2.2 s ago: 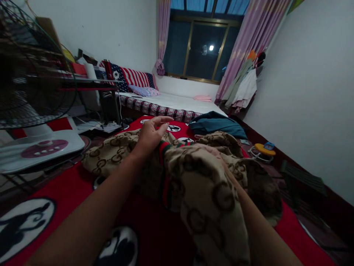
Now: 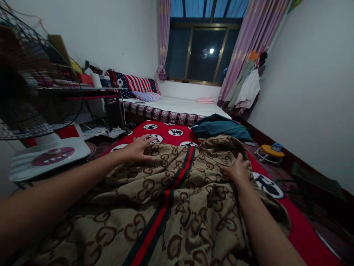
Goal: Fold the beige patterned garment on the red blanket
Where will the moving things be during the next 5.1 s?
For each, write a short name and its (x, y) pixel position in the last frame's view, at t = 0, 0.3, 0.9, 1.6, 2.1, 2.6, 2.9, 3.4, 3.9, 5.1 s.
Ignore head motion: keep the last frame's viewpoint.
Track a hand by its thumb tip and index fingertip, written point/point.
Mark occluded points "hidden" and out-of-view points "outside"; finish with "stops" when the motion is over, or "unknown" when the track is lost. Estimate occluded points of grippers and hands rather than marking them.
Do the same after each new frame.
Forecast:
beige patterned garment with red-green stripe: (166, 198) (168, 198) (170, 180) (167, 177) (169, 178) (174, 189) (174, 188) (178, 185) (178, 186) (178, 179)
left hand: (154, 160)/(155, 139) (157, 165)/(158, 161) (167, 118)/(163, 111) (213, 218)/(222, 190) (206, 195)/(208, 188) (166, 161)/(162, 156) (187, 165)/(186, 154) (190, 169)/(189, 158) (190, 169)/(189, 158) (178, 154)/(175, 146)
right hand: (221, 167)/(239, 154) (225, 167)/(236, 165) (225, 142)/(231, 129) (264, 180)/(261, 179) (246, 179)/(250, 168) (262, 185)/(260, 183) (239, 155)/(252, 143) (205, 150)/(209, 147) (203, 140)/(213, 134) (188, 149)/(189, 145)

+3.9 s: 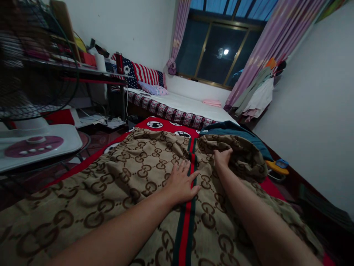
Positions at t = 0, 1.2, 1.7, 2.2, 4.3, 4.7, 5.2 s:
beige patterned garment with red-green stripe: (183, 203) (182, 194) (185, 195) (185, 199) (188, 183) (188, 171) (197, 185)
left hand: (201, 187)/(199, 171) (188, 166)/(183, 153) (164, 142)/(158, 134) (148, 165)/(151, 154) (154, 176)/(163, 174) (230, 202)/(241, 201) (243, 175)/(242, 176)
right hand: (216, 150)/(229, 145) (197, 159)/(198, 152) (197, 155)/(200, 150) (198, 168)/(199, 159) outside outside outside/(305, 265)

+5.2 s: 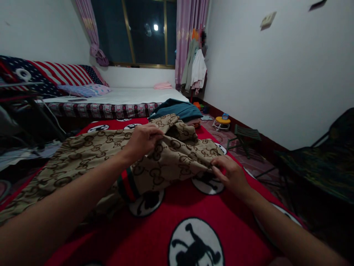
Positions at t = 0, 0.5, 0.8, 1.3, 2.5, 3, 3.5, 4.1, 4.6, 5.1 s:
beige patterned garment with red-green stripe: (133, 159) (129, 159) (125, 162) (133, 161) (139, 151) (141, 151) (139, 153) (138, 153) (139, 158) (143, 158)
left hand: (162, 135)/(165, 136) (167, 161)/(169, 146) (162, 186)/(170, 169) (28, 229)/(36, 219) (128, 166)/(131, 156) (88, 167)/(89, 160) (85, 189)/(95, 172) (70, 181)/(88, 181) (75, 173)/(82, 164) (111, 153)/(109, 155)
right hand: (214, 167)/(212, 166) (205, 156)/(207, 161) (165, 146)/(170, 141) (166, 143)/(164, 141) (140, 168)/(135, 158) (141, 170)/(138, 163) (171, 164)/(168, 160) (201, 157)/(200, 152) (197, 152)/(192, 148) (178, 163)/(177, 158)

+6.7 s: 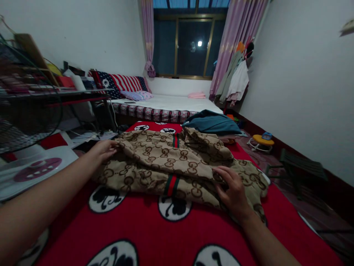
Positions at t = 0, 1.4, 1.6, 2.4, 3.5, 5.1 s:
beige patterned garment with red-green stripe: (176, 163) (173, 163) (173, 162) (173, 165) (186, 184) (183, 182)
left hand: (119, 134)/(119, 133) (177, 182)/(180, 162) (173, 179)/(175, 161) (133, 183)/(143, 169) (145, 218)/(149, 205) (178, 144)/(174, 140)
right hand: (217, 181)/(215, 169) (198, 174)/(204, 181) (177, 168)/(177, 157) (216, 179)/(217, 171) (256, 186)/(255, 182) (181, 183)/(178, 173)

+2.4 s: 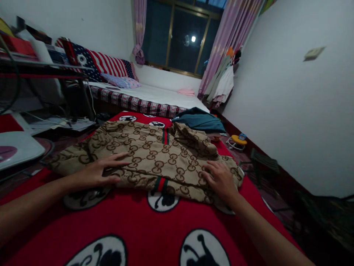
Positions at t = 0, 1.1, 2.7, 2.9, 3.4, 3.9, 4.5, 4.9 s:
beige patterned garment with red-green stripe: (163, 159) (175, 177) stops
left hand: (119, 176)/(131, 162) (136, 210)/(139, 198) (168, 137)/(164, 133) (174, 149)/(170, 141) unknown
right hand: (203, 172)/(204, 165) (235, 178)/(234, 174) (171, 176)/(168, 166) (171, 177)/(168, 167) (210, 156)/(212, 142) (237, 116)/(238, 114) (189, 146)/(195, 151) (212, 140)/(210, 137)

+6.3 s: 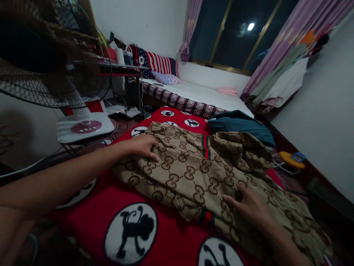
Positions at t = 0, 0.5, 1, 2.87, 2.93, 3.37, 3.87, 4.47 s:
beige patterned garment with red-green stripe: (205, 177) (204, 181) (202, 182) (195, 187) (196, 186) (195, 180) (197, 167) (198, 164)
left hand: (158, 161)/(155, 151) (160, 161)/(162, 149) (181, 156)/(181, 153) unknown
right hand: (224, 193)/(232, 187) (224, 192)/(227, 178) (218, 165)/(215, 164) (237, 177)/(247, 166) (238, 179)/(250, 167) (246, 176)/(253, 171) (220, 202)/(214, 188) (213, 203)/(201, 185)

